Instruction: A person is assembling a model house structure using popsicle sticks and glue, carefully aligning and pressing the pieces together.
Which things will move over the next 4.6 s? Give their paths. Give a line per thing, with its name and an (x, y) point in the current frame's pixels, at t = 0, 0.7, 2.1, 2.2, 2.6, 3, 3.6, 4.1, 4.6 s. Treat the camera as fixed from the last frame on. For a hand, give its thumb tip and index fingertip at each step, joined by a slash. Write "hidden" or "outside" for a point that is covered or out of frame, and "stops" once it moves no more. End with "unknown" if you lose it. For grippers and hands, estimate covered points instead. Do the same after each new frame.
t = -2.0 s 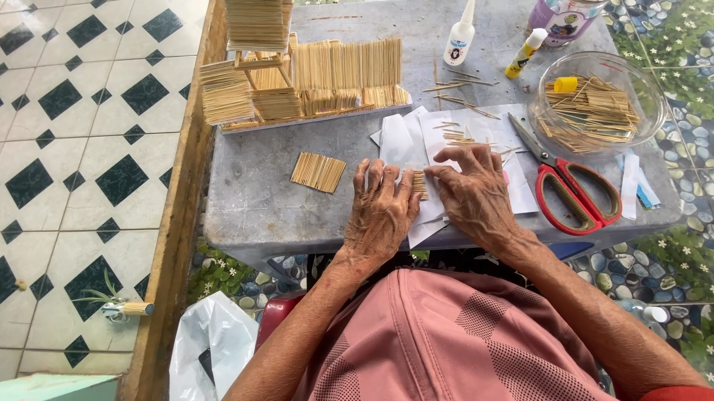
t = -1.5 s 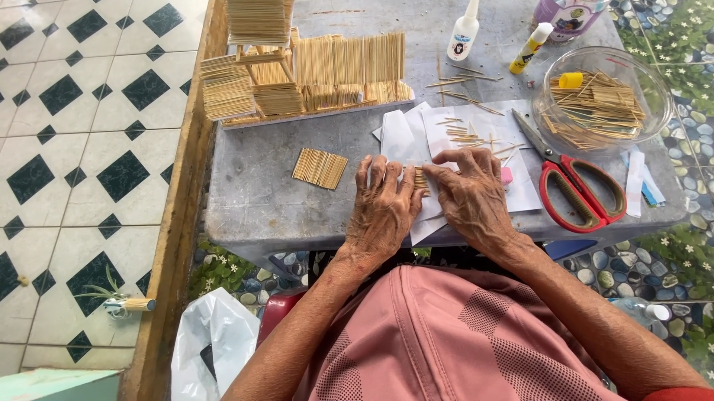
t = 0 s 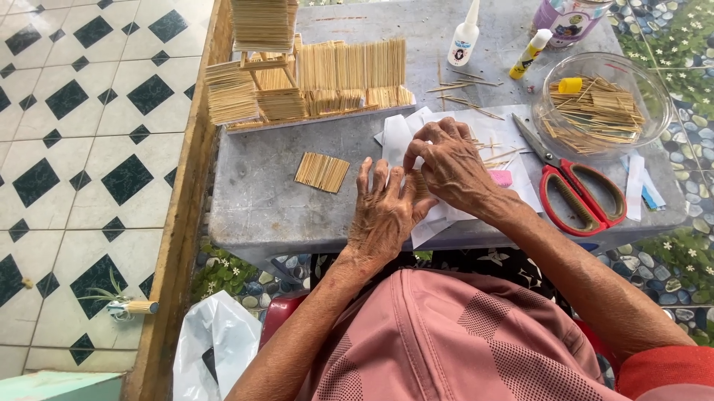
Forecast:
left hand: (439, 197)/(412, 170) (435, 197)/(413, 173) (424, 192)/(413, 173) stops
right hand: (428, 166)/(414, 167) (435, 174)/(414, 150) (438, 177)/(416, 151) (442, 174)/(418, 146) (443, 176)/(417, 149) (442, 176)/(417, 151) (459, 142)/(450, 127) (462, 127)/(468, 126) (461, 127)/(475, 125)

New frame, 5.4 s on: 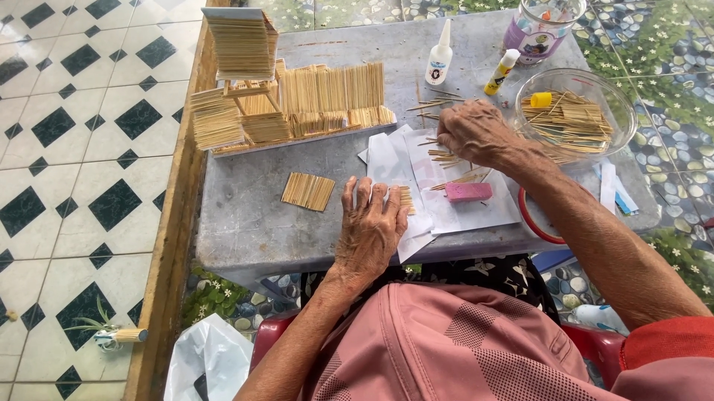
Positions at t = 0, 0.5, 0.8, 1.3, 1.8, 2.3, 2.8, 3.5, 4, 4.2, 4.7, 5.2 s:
short wooden stick: hidden hidden hidden hidden (438, 145) (442, 146) (440, 148) (440, 151) (402, 177) (400, 181) stops
right hand: (439, 140)/(451, 138) (438, 154)/(440, 156) (448, 142)/(450, 144) (440, 147)/(448, 148) (444, 149)/(454, 150) (448, 151)/(458, 153) (446, 153)/(456, 154) (445, 157)/(449, 152) (417, 175)/(413, 172) (410, 178)/(407, 178) (406, 181)/(404, 180) (411, 176)/(411, 175)

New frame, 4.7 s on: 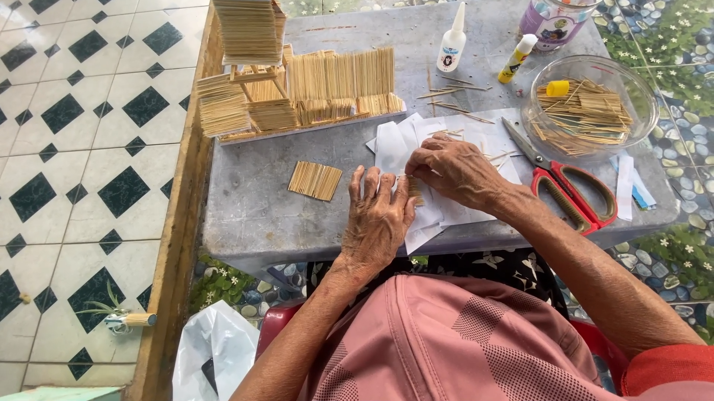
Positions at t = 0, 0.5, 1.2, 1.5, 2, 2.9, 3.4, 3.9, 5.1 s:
left hand: (413, 199)/(403, 178) (413, 199)/(404, 180) (413, 198)/(404, 179) (412, 198)/(404, 178) (414, 198)/(404, 178) (398, 202)/(387, 186) (400, 211)/(388, 197) (400, 211)/(392, 195) (409, 206)/(399, 188)

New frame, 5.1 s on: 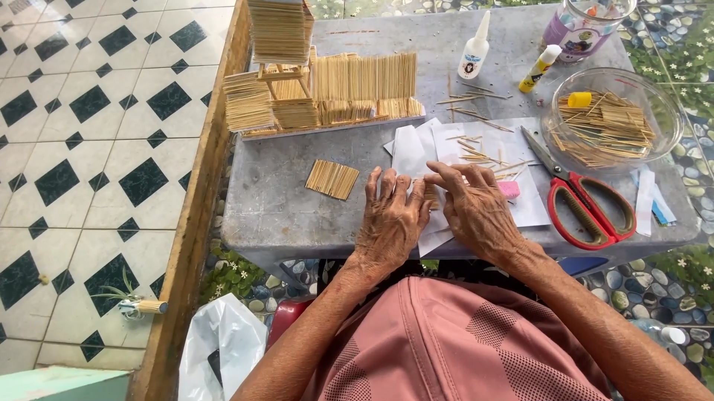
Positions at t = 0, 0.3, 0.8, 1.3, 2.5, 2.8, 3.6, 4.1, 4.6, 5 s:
right hand: (449, 195)/(428, 163) (449, 195)/(428, 164) (452, 196)/(429, 167) (454, 199)/(429, 166) (454, 197)/(435, 158) (452, 198)/(435, 160) (478, 137)/(483, 134) (485, 135)/(495, 134) (466, 144)/(476, 146) (473, 145)/(479, 145)

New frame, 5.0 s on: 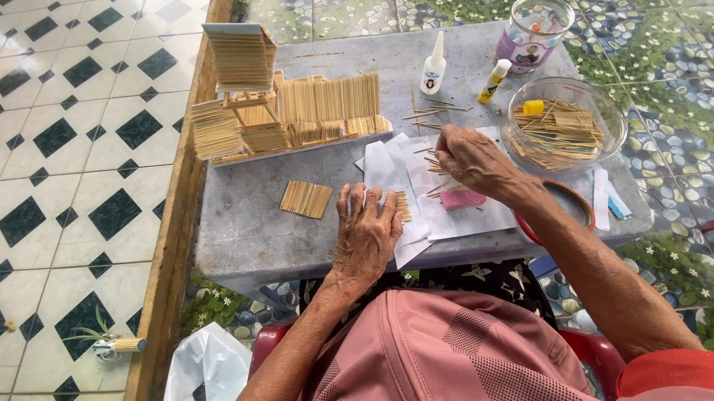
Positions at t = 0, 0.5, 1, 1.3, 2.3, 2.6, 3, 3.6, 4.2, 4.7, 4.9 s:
short wooden stick: (433, 153) (398, 186) (394, 193) (395, 194) (396, 193) hidden hidden hidden hidden hidden hidden
right hand: (439, 157)/(445, 157) (405, 183)/(404, 181) (397, 187)/(398, 187) (399, 188)/(397, 188) (416, 197)/(394, 178) (415, 200)/(392, 171) (417, 202)/(393, 167) (418, 202)/(396, 168) stops

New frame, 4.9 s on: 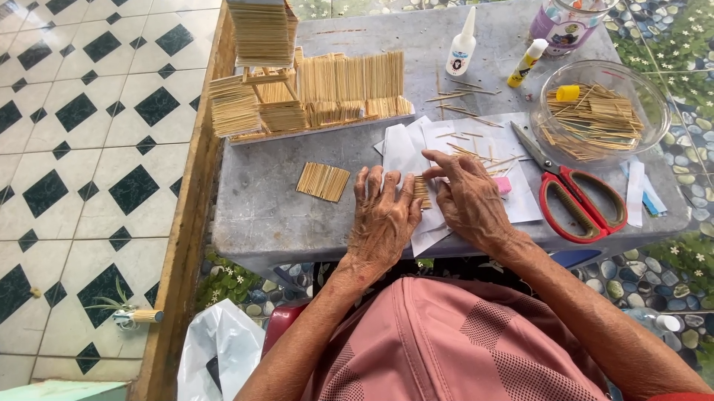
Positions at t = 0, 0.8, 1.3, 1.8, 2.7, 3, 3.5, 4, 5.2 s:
right hand: (442, 185)/(422, 152) (442, 181)/(425, 152) (479, 129)/(480, 130) (466, 131)/(472, 132) (468, 133)/(476, 136) (463, 136)/(472, 139) (465, 157)/(477, 156) (476, 142)/(485, 145) (471, 151)/(479, 148)

